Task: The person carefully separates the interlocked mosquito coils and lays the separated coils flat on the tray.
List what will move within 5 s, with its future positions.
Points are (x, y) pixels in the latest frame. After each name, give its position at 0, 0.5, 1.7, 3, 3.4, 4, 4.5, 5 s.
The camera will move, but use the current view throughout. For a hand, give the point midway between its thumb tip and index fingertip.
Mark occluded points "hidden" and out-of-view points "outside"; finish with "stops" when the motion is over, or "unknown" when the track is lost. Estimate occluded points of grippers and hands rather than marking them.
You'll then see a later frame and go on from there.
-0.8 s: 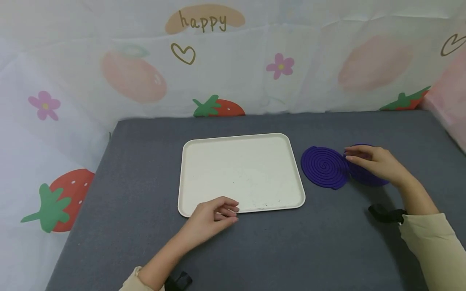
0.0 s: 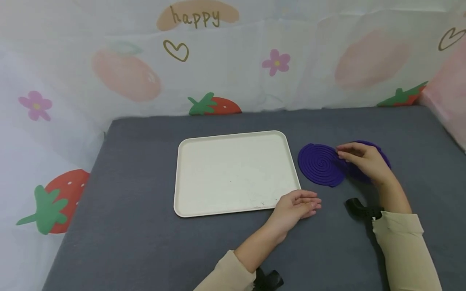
purple spiral mosquito coil: (322, 165) (322, 165) (332, 161) (278, 161) (258, 163) (244, 162) (247, 168) (246, 170)
purple spiral mosquito coil: (322, 165) (322, 165) (332, 161) (278, 161) (258, 163) (244, 162) (247, 168) (246, 170)
left hand: (307, 195) (311, 186) (312, 186) (261, 164) (242, 164) (231, 165) (234, 168) (236, 170)
right hand: (328, 150) (327, 149) (340, 143) (295, 153) (274, 158) (248, 158) (248, 162) (246, 165)

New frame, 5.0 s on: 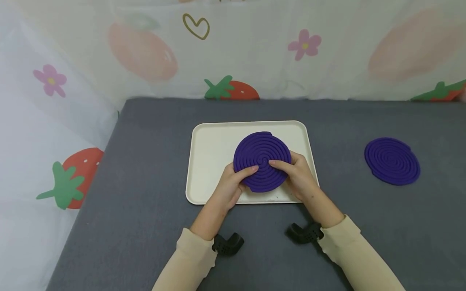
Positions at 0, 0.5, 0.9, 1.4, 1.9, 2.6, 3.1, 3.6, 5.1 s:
purple spiral mosquito coil: (262, 162) (262, 160) (260, 159) (261, 160) (269, 155) (271, 155) (272, 155) (270, 156) (265, 153)
purple spiral mosquito coil: (262, 162) (262, 160) (260, 159) (261, 160) (270, 156) (272, 156) (274, 157) (272, 158) (267, 153)
right hand: (263, 156) (264, 157) (261, 158) (262, 159) (271, 153) (274, 150) (276, 150) (275, 152) (278, 146)

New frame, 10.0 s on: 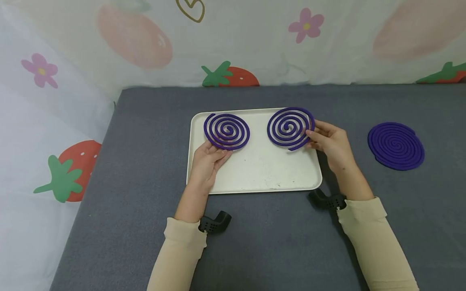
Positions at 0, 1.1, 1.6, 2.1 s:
left hand: (222, 143) (231, 146) (233, 146) (265, 155)
right hand: (300, 127) (306, 125) (314, 123) (346, 129)

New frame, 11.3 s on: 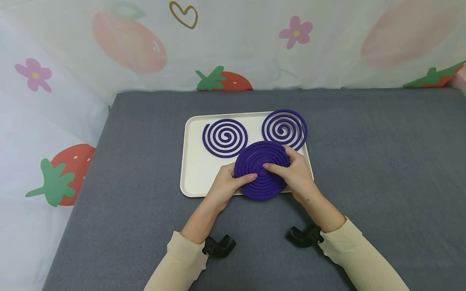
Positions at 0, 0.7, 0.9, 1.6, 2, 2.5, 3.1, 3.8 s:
left hand: (252, 169) (251, 169) (250, 168) (246, 165) (247, 164) (248, 167) (246, 167) (243, 163)

